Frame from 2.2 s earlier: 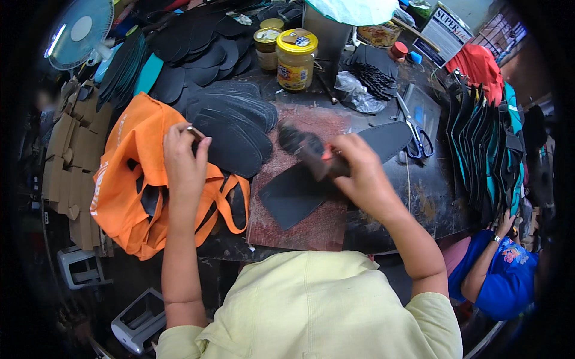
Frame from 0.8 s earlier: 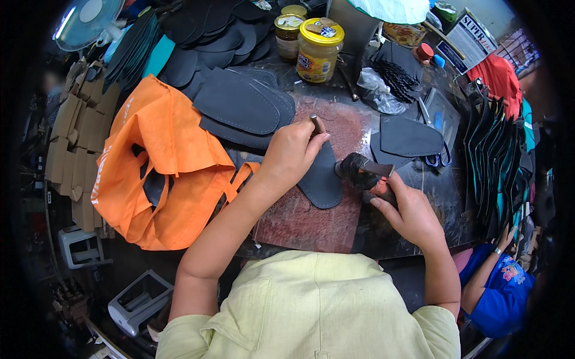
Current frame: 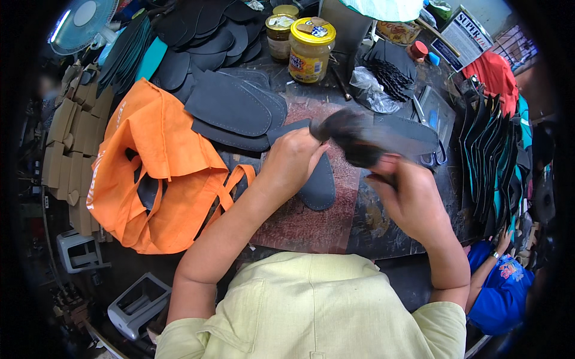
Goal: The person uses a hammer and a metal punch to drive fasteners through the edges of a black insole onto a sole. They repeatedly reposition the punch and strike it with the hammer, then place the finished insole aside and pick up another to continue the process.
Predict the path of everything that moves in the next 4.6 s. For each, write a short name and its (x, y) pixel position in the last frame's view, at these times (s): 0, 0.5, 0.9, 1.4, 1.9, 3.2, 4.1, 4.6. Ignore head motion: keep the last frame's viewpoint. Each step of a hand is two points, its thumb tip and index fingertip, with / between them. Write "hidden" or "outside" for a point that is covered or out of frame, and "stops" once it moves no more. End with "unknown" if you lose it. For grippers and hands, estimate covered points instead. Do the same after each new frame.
hammer with black-wrapped head: (361, 142) (426, 129) (393, 127) (425, 134) (417, 136) (370, 164) (371, 172) (374, 187)
small metal punch: (316, 131) (321, 135) (320, 136) (322, 141) (322, 143) hidden (326, 155) (290, 106)
black insole piece: (311, 171) (311, 171) (313, 171) (312, 172) (312, 171) (306, 163) (305, 164) (302, 155)
left hand: (325, 148)/(317, 139) (325, 147)/(317, 141) (325, 150)/(317, 143) (328, 154)/(317, 146) (328, 156)/(319, 149) (333, 169)/(325, 161) (329, 168)/(321, 157) (294, 124)/(283, 121)
right hand: (374, 184)/(384, 154) (384, 183)/(400, 147) (386, 186)/(399, 150) (391, 186)/(403, 152) (389, 195)/(404, 163) (388, 205)/(395, 168) (385, 213)/(395, 184) (384, 219)/(392, 192)

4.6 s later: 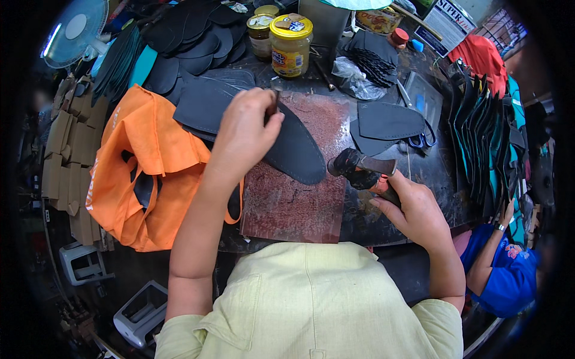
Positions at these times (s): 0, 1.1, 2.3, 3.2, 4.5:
hammer with black-wrapped head: (362, 171) (437, 126) (386, 123) (400, 115) (444, 142)
small metal punch: (274, 99) (306, 128) (315, 138) (312, 136) (316, 149)
black insole piece: (289, 145) (275, 136) stops
left hand: (280, 116)/(269, 114) (313, 140)/(304, 135) (318, 147)/(311, 137) (320, 150)/(310, 147) (320, 163)/(311, 154)
right hand: (375, 203)/(380, 174) (393, 171)/(407, 135) (374, 173)/(386, 138) (394, 179)/(409, 137) (385, 193)/(403, 153)

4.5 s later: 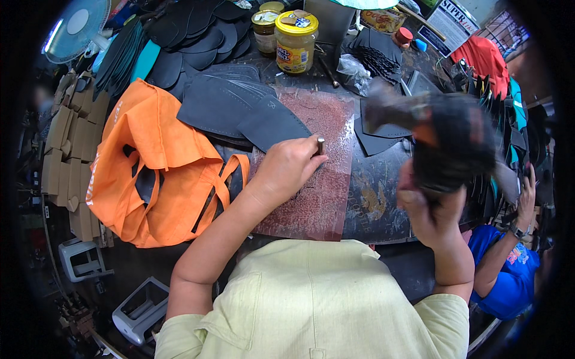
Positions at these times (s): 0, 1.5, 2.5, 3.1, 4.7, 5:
hammer with black-wrapped head: (449, 139) (367, 149) (354, 158) (376, 136) (353, 129) (420, 111)
small metal punch: (321, 145) (305, 138) (311, 114) (312, 115) hidden (319, 129)
black insole piece: (280, 131) (291, 143) (293, 177) stops
left hand: (324, 159)/(315, 151) (302, 150)/(299, 139) (316, 125)/(309, 124) (319, 128)/(311, 125) (324, 139)/(316, 132) (323, 141)/(315, 134)
right hand: (391, 189)/(409, 149) (379, 187)/(385, 158) (371, 188)/(376, 164) (391, 179)/(396, 147) (374, 169)/(380, 136) (377, 166)/(394, 137)

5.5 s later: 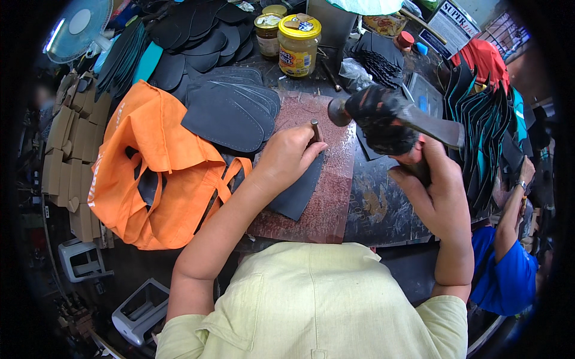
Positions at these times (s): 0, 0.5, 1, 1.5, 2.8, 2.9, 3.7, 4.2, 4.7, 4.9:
hammer with black-wrapped head: (388, 123) (358, 138) (355, 146) (353, 149) (443, 137) (462, 160) (355, 167) (358, 169) (359, 171) (439, 173)
small metal punch: (315, 130) hidden hidden hidden (311, 151) (315, 154) hidden hidden hidden (308, 171)
left hand: (322, 144)/(315, 140) (324, 150)/(315, 144) (325, 155)/(317, 146) (324, 158)/(316, 151) (318, 164)/(312, 160) (319, 167)/(313, 161) (315, 175)/(311, 164) (313, 178)/(310, 168) (312, 182)/(309, 174) (314, 183)/(309, 174)
right hand: (394, 175)/(405, 138) (380, 182)/(385, 153) (377, 186)/(384, 157) (377, 189)/(384, 159) (404, 198)/(418, 163) (391, 199)/(410, 168) (377, 209)/(376, 164) (378, 211)/(382, 167) (378, 217)/(380, 173) (376, 223)/(392, 174)

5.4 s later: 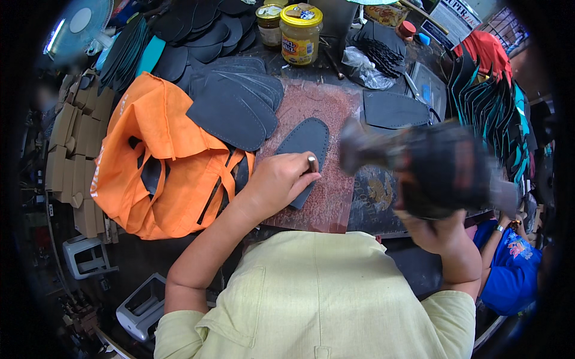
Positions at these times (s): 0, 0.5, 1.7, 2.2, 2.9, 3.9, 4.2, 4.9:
hammer with black-wrapped head: (440, 169) (327, 109) (372, 150) (356, 152) (373, 120) (414, 83) (350, 101) (397, 82)
small metal punch: (313, 164) (223, 103) (301, 90) (310, 100) (311, 96) (313, 102) (314, 104) (315, 108)
black insole piece: (299, 160) (291, 164) (400, 99) stops
black insole piece: (226, 118) (228, 124) (311, 131) (303, 133) stops
left hand: (317, 175)/(314, 168) (240, 113)/(231, 112) (307, 105)/(299, 102) (314, 108)/(309, 106) (317, 108)/(307, 104) (319, 114)/(310, 108) (319, 117)/(311, 110) (321, 120)/(313, 115)
right hand: (386, 202)/(397, 166) (347, 141)/(344, 114) (385, 176)/(389, 150) (371, 181)/(373, 151) (388, 156)/(392, 129) (385, 135)/(395, 103) (374, 143)/(378, 109) (382, 145)/(396, 98)

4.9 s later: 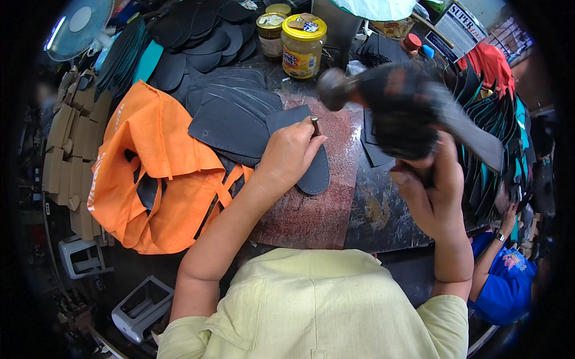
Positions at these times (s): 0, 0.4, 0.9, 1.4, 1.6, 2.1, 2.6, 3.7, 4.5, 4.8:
hammer with black-wrapped head: (404, 109) (375, 124) (380, 132) (438, 126) (498, 154) (418, 125) (401, 129) (358, 163) (378, 134) (423, 115)
small metal punch: (315, 126) (317, 131) (319, 136) (316, 131) (319, 134) (318, 136) (320, 140) (262, 96) (308, 118) (316, 126)
black insole piece: (304, 153) (303, 154) (302, 154) (302, 153) (302, 152) (302, 153) (302, 152) (290, 132) (285, 131) (285, 131)
left hand: (322, 139)/(313, 132) (323, 141)/(315, 134) (323, 144)/(314, 138) (322, 143)/(313, 142) (327, 146)/(317, 143) (326, 149)/(316, 142) (326, 153)/(316, 147) (272, 107)/(259, 105) (316, 131)/(307, 127) (322, 135)/(313, 128)
right hand: (384, 175)/(402, 127) (382, 177)/(394, 131) (386, 187)/(397, 145) (408, 194)/(433, 143) (415, 196)/(442, 131) (401, 188)/(420, 139) (397, 184)/(410, 144) (370, 196)/(375, 170) (393, 179)/(398, 145) (378, 162)/(395, 127)

